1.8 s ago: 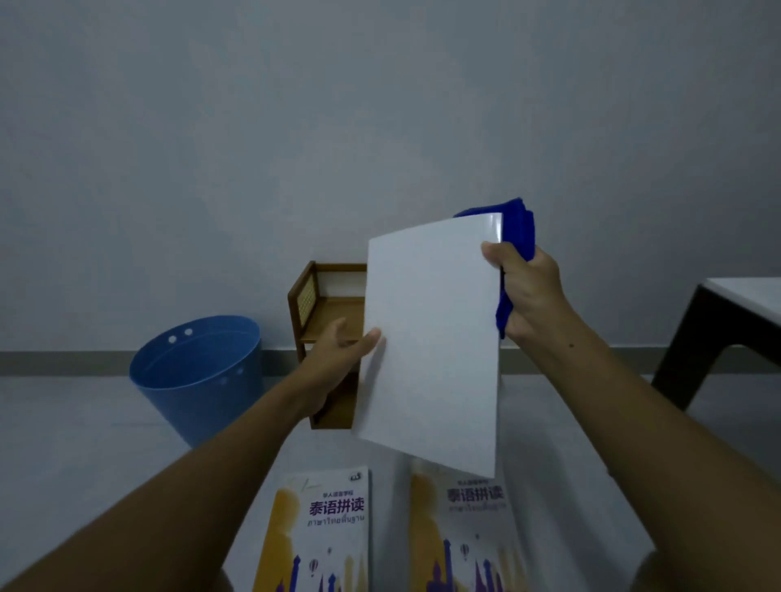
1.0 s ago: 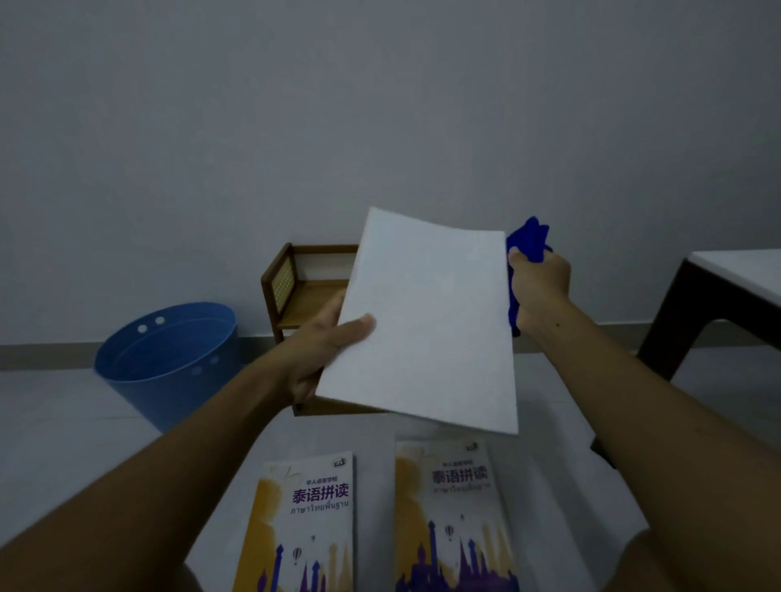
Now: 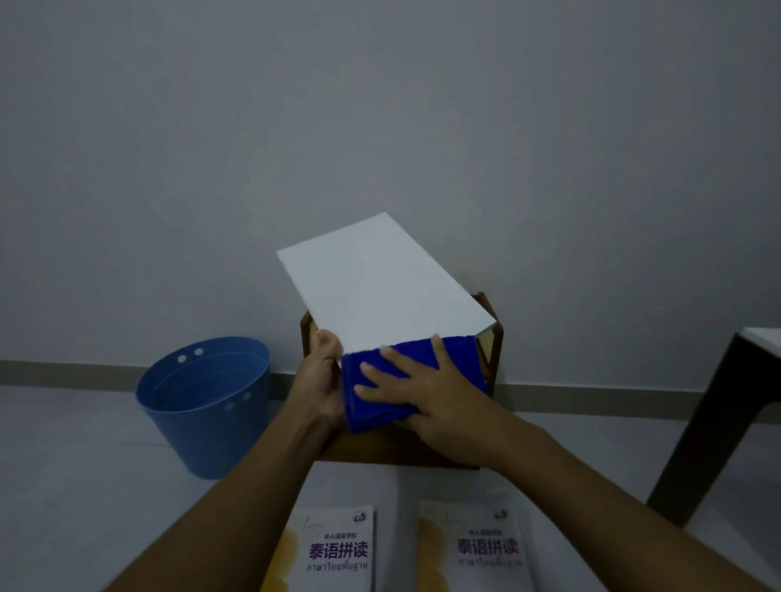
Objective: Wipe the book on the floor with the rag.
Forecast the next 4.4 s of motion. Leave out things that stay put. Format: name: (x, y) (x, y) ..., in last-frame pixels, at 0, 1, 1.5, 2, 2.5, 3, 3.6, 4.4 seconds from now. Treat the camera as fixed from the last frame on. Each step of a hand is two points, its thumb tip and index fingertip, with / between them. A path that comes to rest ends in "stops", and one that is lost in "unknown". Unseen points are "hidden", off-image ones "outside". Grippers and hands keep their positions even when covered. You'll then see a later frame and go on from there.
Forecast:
blue rag: (409, 376) (484, 303) (448, 307) (424, 326) (472, 292) (435, 334) (461, 338) (477, 367)
teal and red Thailand book with white back: (381, 293) (417, 321) (427, 316) (443, 357) (460, 367) (438, 346) (413, 326) (410, 379)
left hand: (349, 337)/(349, 324) (367, 334)/(375, 329) (369, 330)/(378, 321) (378, 339)/(389, 332) (396, 342)/(402, 325) (375, 338)/(388, 321) (354, 322)/(368, 302) (396, 355)/(395, 344)
right hand: (393, 405)/(350, 373) (457, 313)/(441, 267) (443, 322)/(414, 284) (418, 352)/(385, 313) (490, 307)/(463, 257) (445, 350)/(416, 313) (492, 368)/(447, 336) (481, 347)/(480, 334)

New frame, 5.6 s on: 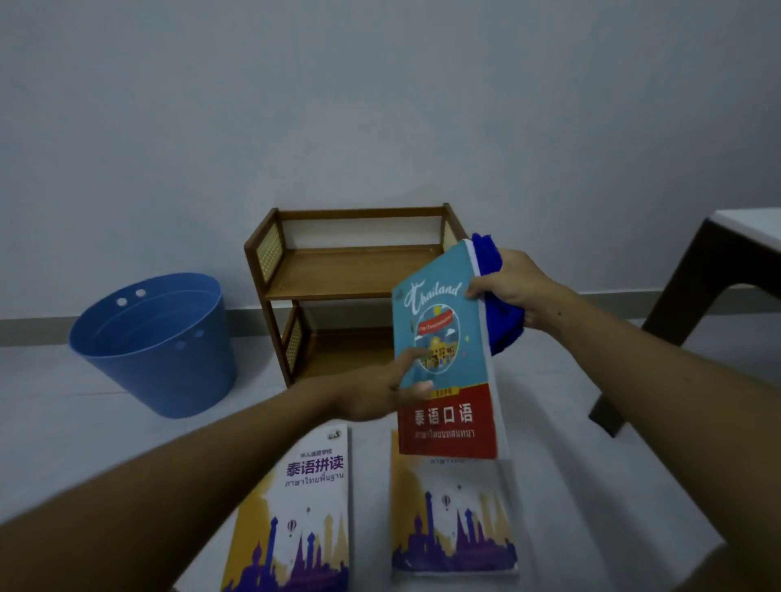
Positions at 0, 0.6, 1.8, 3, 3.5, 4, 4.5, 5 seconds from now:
blue rag: (500, 305) (508, 399) (499, 445) (338, 451) (315, 478) (319, 449) (323, 448) (282, 482)
teal and red Thailand book with white back: (445, 354) (458, 442) (448, 480) (442, 476) stops
left hand: (435, 384)/(433, 346) (412, 465)/(403, 470) (398, 496)/(389, 498) (273, 462)/(278, 449) (248, 548)/(255, 469) (252, 549)/(254, 467) (251, 544)/(242, 469) (250, 544)/(250, 476)
right hand: (465, 296)/(467, 274) (482, 388)/(484, 372) (476, 433)/(480, 416) (339, 445)/(332, 419) (315, 522)/(281, 480) (320, 469)/(294, 436) (324, 464)/(295, 438) (291, 497)/(247, 483)

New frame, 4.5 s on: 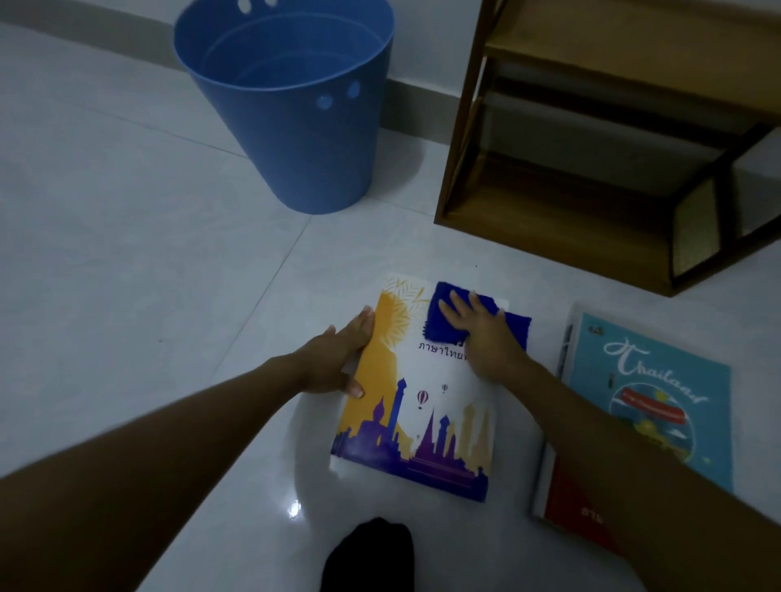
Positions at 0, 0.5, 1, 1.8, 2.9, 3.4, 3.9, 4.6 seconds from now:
blue rag: (473, 320) (417, 343) (430, 355) (406, 427) (462, 352) (470, 331) (458, 384) (464, 362)
left hand: (369, 393)/(370, 305) (370, 396)/(376, 316) (369, 392)/(371, 308) (366, 381)/(382, 309) (366, 381)/(381, 309) (366, 377)/(380, 306) (367, 379)/(360, 310) (410, 377)/(392, 325)
right hand: (470, 340)/(439, 293) (424, 363)/(376, 325) (437, 390)/(393, 338) (412, 458)/(359, 408) (468, 371)/(427, 329) (466, 362)/(440, 307) (459, 402)/(424, 360) (467, 365)/(454, 332)

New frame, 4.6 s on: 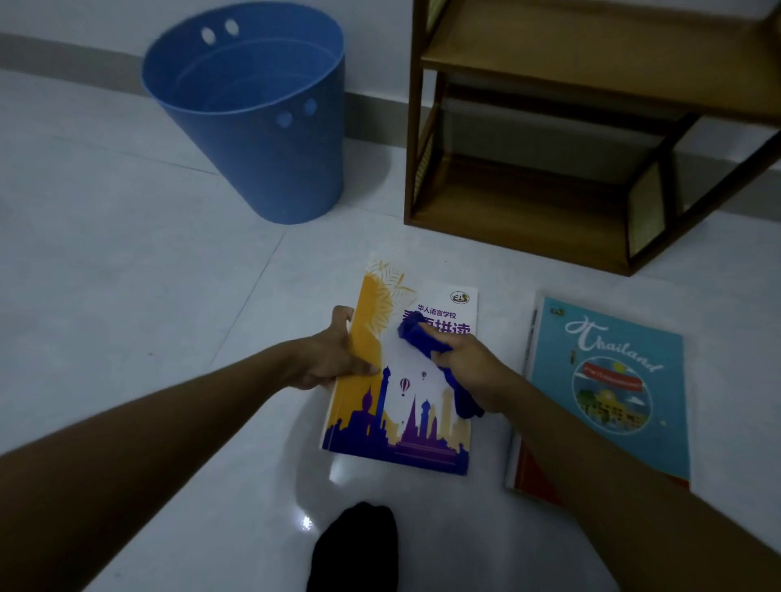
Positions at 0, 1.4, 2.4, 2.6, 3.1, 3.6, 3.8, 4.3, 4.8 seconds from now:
blue rag: (434, 352) hidden outside hidden hidden hidden hidden outside outside
white, yellow and purple Thai textbook: (405, 369) outside outside outside hidden hidden hidden outside outside
left hand: (381, 368)/(364, 322) outside outside unknown

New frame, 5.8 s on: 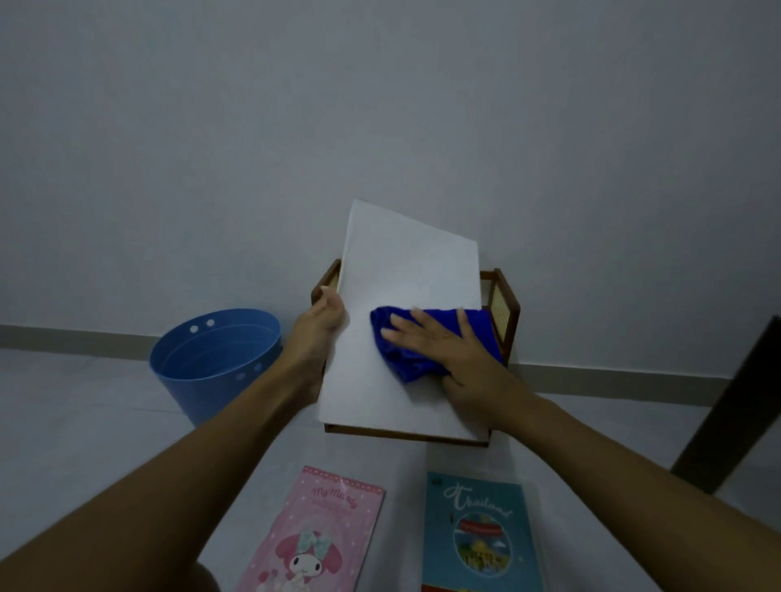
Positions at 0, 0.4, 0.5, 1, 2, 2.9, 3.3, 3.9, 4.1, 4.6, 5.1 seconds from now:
blue rag: (433, 339) (490, 277) (509, 291) (529, 300) (501, 274) (474, 299) (433, 355) (579, 369) (574, 430) (560, 503) (557, 519)
white, yellow and purple Thai textbook: (406, 323) (435, 367) (436, 367) (426, 344) (452, 335) (475, 329) (417, 310) (491, 378) (498, 446) (497, 541) (493, 554)
left hand: (335, 285)/(356, 295) (375, 304)/(399, 327) (377, 307)/(400, 333) (358, 297)/(372, 316) (435, 333)/(429, 309) (416, 302)/(434, 315) (374, 298)/(391, 306) (436, 363)/(448, 371) (451, 447)/(450, 444) (454, 574)/(437, 574) (451, 584)/(430, 586)
right hand: (447, 366)/(395, 319) (496, 286)/(497, 262) (510, 284)/(505, 281) (486, 290)/(493, 294) (501, 249)/(510, 250) (485, 311)/(469, 265) (444, 381)/(418, 334) (550, 350)/(534, 363) (547, 382)/(536, 402) (532, 521)/(538, 505) (526, 533)/(534, 518)

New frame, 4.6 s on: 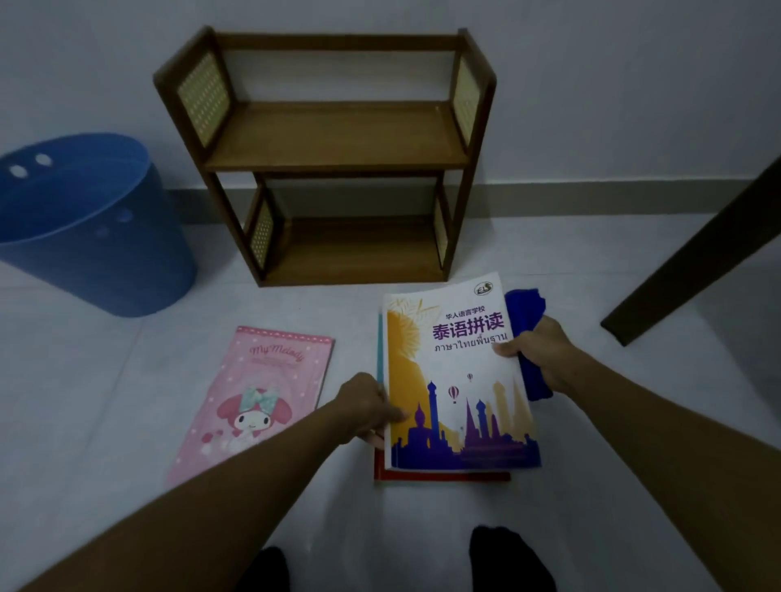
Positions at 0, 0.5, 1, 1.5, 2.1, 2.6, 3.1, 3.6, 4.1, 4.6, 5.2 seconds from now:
blue rag: (527, 332) (520, 345) (521, 309) (335, 355) (285, 370) (301, 380) (298, 362) (280, 418) (268, 471) (306, 409) (295, 389)
white, yellow and purple Thai textbook: (455, 376) (450, 386) (439, 389) stops
left hand: (409, 412)/(391, 414) (406, 419)/(385, 423) (375, 383)/(352, 393) (229, 398)/(237, 387) (224, 471)/(224, 398) (223, 464)/(213, 396) (230, 465)/(213, 396) (203, 450)/(214, 398) (216, 444)/(227, 399) (200, 448)/(224, 396) (209, 439)/(224, 398)
right hand: (494, 353)/(502, 336) (486, 363)/(495, 346) (507, 313)/(524, 295) (325, 338)/(328, 329) (287, 394)/(258, 357) (307, 394)/(272, 361) (305, 385)/(268, 350) (289, 448)/(243, 413) (278, 508)/(226, 483) (304, 422)/(280, 385) (302, 400)/(292, 366)

